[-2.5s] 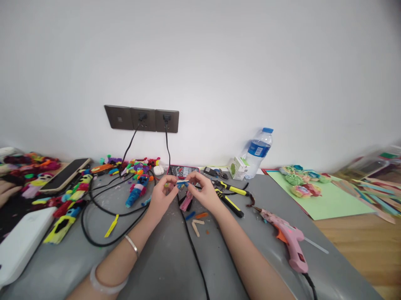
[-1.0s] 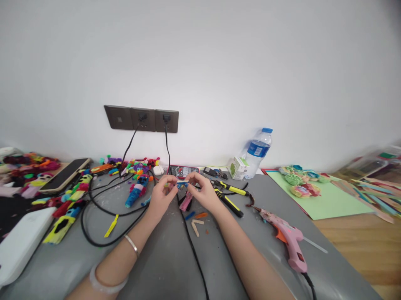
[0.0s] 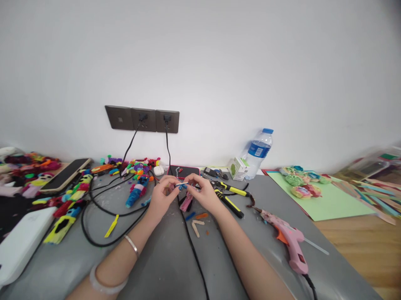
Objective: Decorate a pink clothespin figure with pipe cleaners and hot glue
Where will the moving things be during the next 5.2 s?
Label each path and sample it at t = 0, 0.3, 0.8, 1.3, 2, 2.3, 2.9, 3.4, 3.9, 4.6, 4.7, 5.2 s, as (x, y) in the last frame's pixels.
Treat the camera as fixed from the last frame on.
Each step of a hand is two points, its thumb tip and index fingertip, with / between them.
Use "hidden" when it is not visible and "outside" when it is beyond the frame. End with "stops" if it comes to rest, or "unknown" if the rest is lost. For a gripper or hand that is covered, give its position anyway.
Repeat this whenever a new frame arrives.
pink hot glue gun: (288, 235) (288, 235) (288, 235) (288, 235) (288, 235) (288, 235) (288, 235) (306, 243) (259, 181) (207, 185) stops
left hand: (179, 186)/(181, 186) (179, 186)/(181, 186) (179, 186)/(180, 186) (178, 185)/(179, 185) (177, 186)/(178, 185) (175, 184)/(175, 181) (177, 186)/(179, 184) (177, 186)/(177, 182) stops
right hand: (185, 184)/(184, 185) (185, 184)/(184, 185) (185, 185)/(184, 184) (187, 183)/(185, 183) (186, 185)/(184, 183) (194, 175)/(192, 178) (286, 233)/(299, 254) (302, 247)/(301, 259) (251, 190)/(237, 190) (211, 194)/(213, 210) (210, 195)/(212, 211) (209, 195)/(210, 209)

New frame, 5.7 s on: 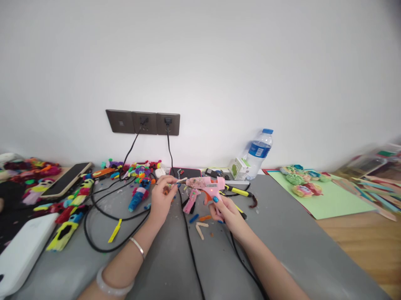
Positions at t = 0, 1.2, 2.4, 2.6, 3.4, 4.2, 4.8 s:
pink hot glue gun: (210, 186) (212, 185) (214, 184) (227, 178) (297, 226) (288, 228) (288, 228)
short plain wooden stick piece: (203, 224) (203, 224) (203, 224) (203, 224) (203, 224) (200, 224) (214, 186)
right hand: (213, 196)/(212, 209) (215, 194)/(209, 205) (215, 194)/(211, 201) (229, 186)/(216, 194) (295, 220)/(290, 232) (211, 225)/(205, 225) (220, 187)/(218, 190)

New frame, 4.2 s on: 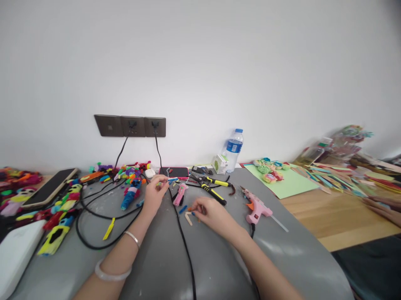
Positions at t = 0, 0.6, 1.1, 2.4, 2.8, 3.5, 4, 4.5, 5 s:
short plain wooden stick piece: (189, 213) (199, 179) (179, 179) (176, 182) stops
right hand: (198, 213)/(193, 213) (204, 180)/(202, 182) (181, 177)/(182, 179) (179, 182)/(180, 184) stops

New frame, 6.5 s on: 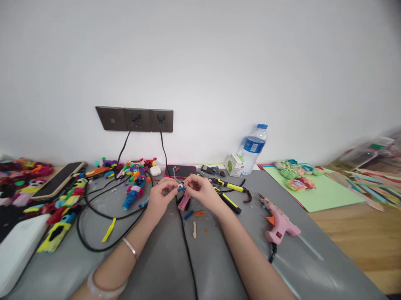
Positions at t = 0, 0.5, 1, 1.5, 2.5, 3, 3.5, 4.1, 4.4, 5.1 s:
left hand: (179, 187)/(179, 189) (179, 187)/(179, 189) (178, 188)/(179, 189) (178, 188)/(179, 189) (178, 185)/(176, 180) (177, 185)/(176, 182) (177, 187)/(177, 183) (176, 187)/(175, 186) stops

